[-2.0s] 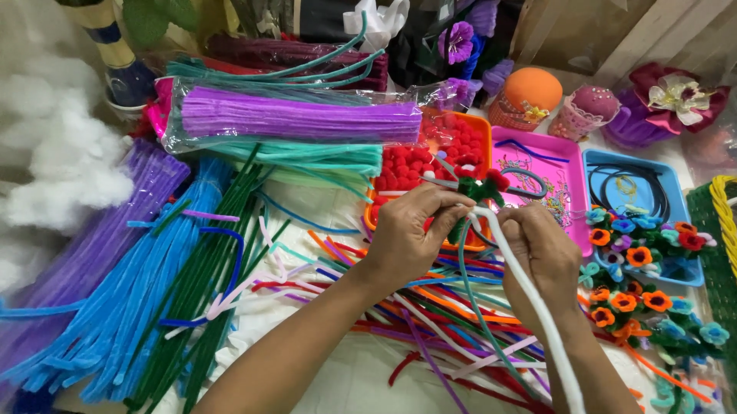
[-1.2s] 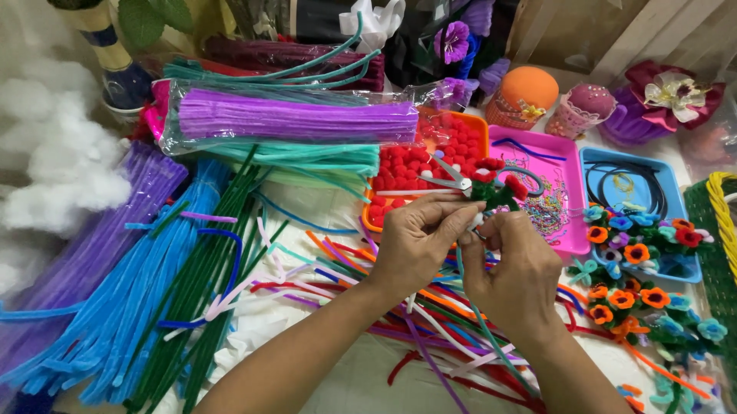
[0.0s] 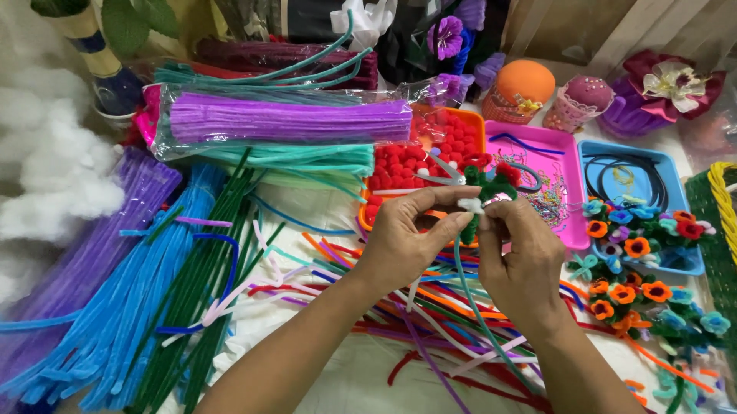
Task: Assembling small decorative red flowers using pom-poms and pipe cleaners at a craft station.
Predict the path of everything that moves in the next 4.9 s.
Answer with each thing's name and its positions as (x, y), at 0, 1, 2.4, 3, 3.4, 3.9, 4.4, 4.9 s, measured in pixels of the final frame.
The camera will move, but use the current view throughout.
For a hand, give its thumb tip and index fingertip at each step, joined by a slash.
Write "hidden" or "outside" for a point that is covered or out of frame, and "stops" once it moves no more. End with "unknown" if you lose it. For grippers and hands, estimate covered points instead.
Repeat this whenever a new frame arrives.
small red pipe-cleaner flower bouquet with green stems: (485, 184) (459, 166) (491, 222) (484, 213) (481, 216) (488, 214) stops
white pipe cleaner: (470, 208) (442, 228) (438, 295) (424, 293) (417, 299) (401, 304) (394, 299) (428, 277)
left hand: (470, 216)/(476, 191) (443, 197)/(455, 175) (472, 252)/(487, 242) (473, 241)/(489, 235) (473, 246)/(487, 241) (486, 250)/(491, 242) (482, 250)/(487, 230) (482, 232)/(486, 224)
right hand: (486, 213)/(483, 219) (485, 214)/(473, 200) (478, 277)/(469, 261) (494, 246)/(491, 248) (489, 252)/(491, 251) (506, 246)/(505, 256) (502, 239)/(501, 235) (507, 229)/(504, 233)

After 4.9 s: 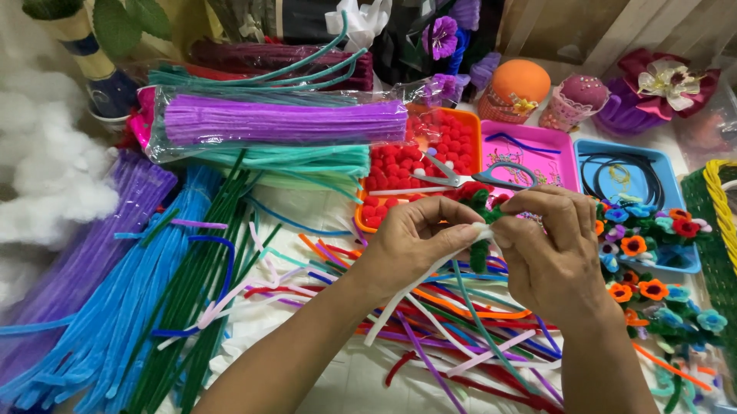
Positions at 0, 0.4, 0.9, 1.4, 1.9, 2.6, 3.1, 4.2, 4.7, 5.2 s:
small red pipe-cleaner flower bouquet with green stems: (484, 213) (484, 204) (488, 203) (490, 211) (507, 200) (498, 195) (501, 195) (487, 193) (487, 193) (496, 195)
white pipe cleaner: (424, 277) (431, 286) (402, 302) (409, 289) (415, 320) (410, 321) (459, 285) (471, 216) (441, 253) (458, 259)
left hand: (477, 232)/(481, 224) (466, 221)/(471, 225) (481, 239)/(473, 220) (480, 237)/(477, 228) (484, 237)/(473, 231) (479, 226)/(471, 218) (477, 231)/(469, 227) (468, 224)/(452, 202) (465, 218)/(458, 186) (473, 228)/(467, 212)
right hand: (501, 229)/(499, 233) (493, 226)/(494, 231) (493, 233)/(489, 232) (489, 234)/(489, 229) (510, 230)/(507, 234) (501, 225)/(497, 219) (504, 222)/(486, 215) (493, 221)/(490, 223) (477, 228)/(469, 231) (485, 227)/(479, 240)

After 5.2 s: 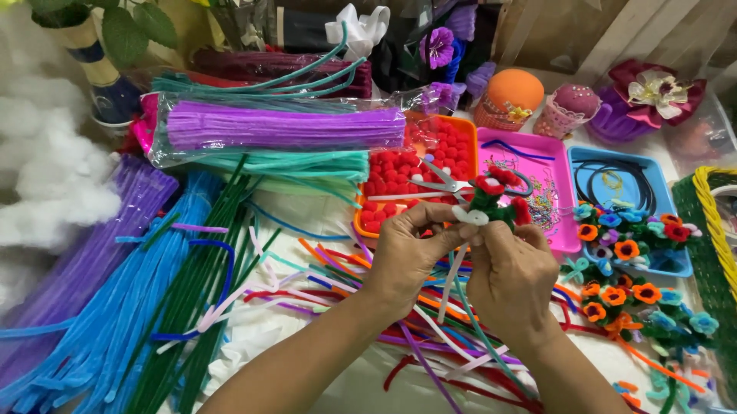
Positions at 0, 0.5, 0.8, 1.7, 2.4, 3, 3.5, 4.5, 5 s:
small red pipe-cleaner flower bouquet with green stems: (493, 199) (492, 200) (487, 199) (467, 201) (473, 195) (480, 199) (484, 199) (468, 193) (476, 203)
white pipe cleaner: (456, 262) (462, 267) (466, 278) (443, 273) (445, 264) (438, 272) (435, 263) (461, 216) (466, 229)
left hand: (470, 231)/(465, 216) (468, 223)/(465, 219) (465, 223)/(465, 216) (438, 225)/(451, 224) (473, 219)/(470, 202) (471, 228)/(469, 209) (472, 228)/(469, 205) (466, 219)/(461, 200) (458, 231)/(463, 206)
right hand: (482, 231)/(476, 244) (483, 232)/(477, 245) (484, 233)/(481, 244) (466, 241)/(459, 246) (468, 231)/(467, 245) (487, 224)/(482, 223) (487, 222)/(484, 234) (465, 225)/(473, 210) (484, 226)/(481, 223)

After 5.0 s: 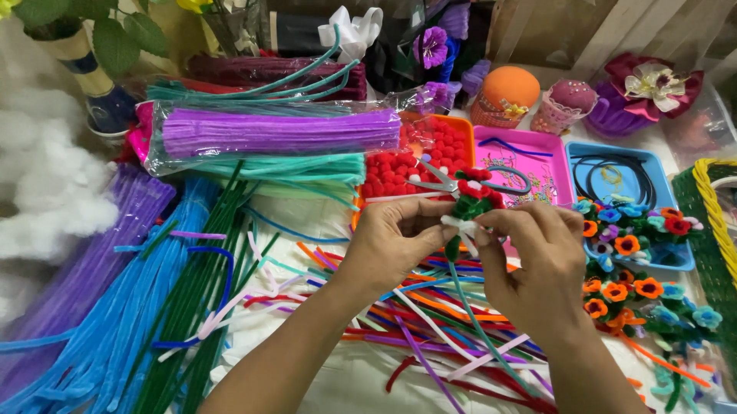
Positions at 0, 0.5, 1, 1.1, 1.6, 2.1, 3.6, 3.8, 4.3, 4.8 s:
small red pipe-cleaner flower bouquet with green stems: (471, 202) (472, 198) (476, 196) (473, 191) (476, 187) (469, 194) (452, 198) (466, 201) stops
white pipe cleaner: (462, 229) (469, 226) (471, 222) (471, 217) (436, 256) (441, 276) (400, 295) (429, 276) (395, 303) (424, 284)
left hand: (454, 230)/(458, 205) (460, 230)/(456, 214) (461, 231)/(461, 219) (461, 223)/(460, 210) (460, 214)/(461, 207) (456, 220)/(449, 231) (442, 218)/(432, 220) (448, 221)/(449, 213) (445, 233)/(456, 225) (442, 230)/(467, 220)
right hand: (480, 225)/(477, 223) (507, 234)/(505, 236) (474, 231)/(460, 227) (469, 223)/(454, 218) (472, 223)/(458, 215) (474, 227)/(458, 224) (450, 231)/(445, 232) (461, 230)/(447, 231) (456, 239)/(443, 234) (463, 237)/(448, 231)

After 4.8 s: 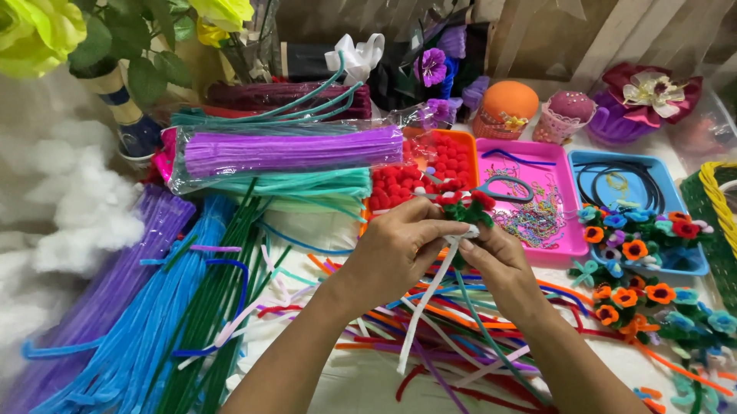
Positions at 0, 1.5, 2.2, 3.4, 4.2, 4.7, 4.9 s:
small red pipe-cleaner flower bouquet with green stems: (465, 208) (459, 216) (458, 220) (450, 222) (443, 201) stops
white pipe cleaner: (430, 290) (437, 298) (436, 300) (418, 281) (410, 267) (418, 275) (415, 275)
left hand: (444, 236)/(467, 226) (446, 236)/(452, 232) (445, 239)/(449, 237) (437, 245)/(437, 245) (441, 227)/(433, 213) stops
right hand: (468, 244)/(453, 239) (457, 252)/(439, 247) (455, 255)/(436, 252) (443, 247)/(437, 257) (473, 227)/(466, 223) (454, 233)/(448, 220) (452, 236)/(444, 221)

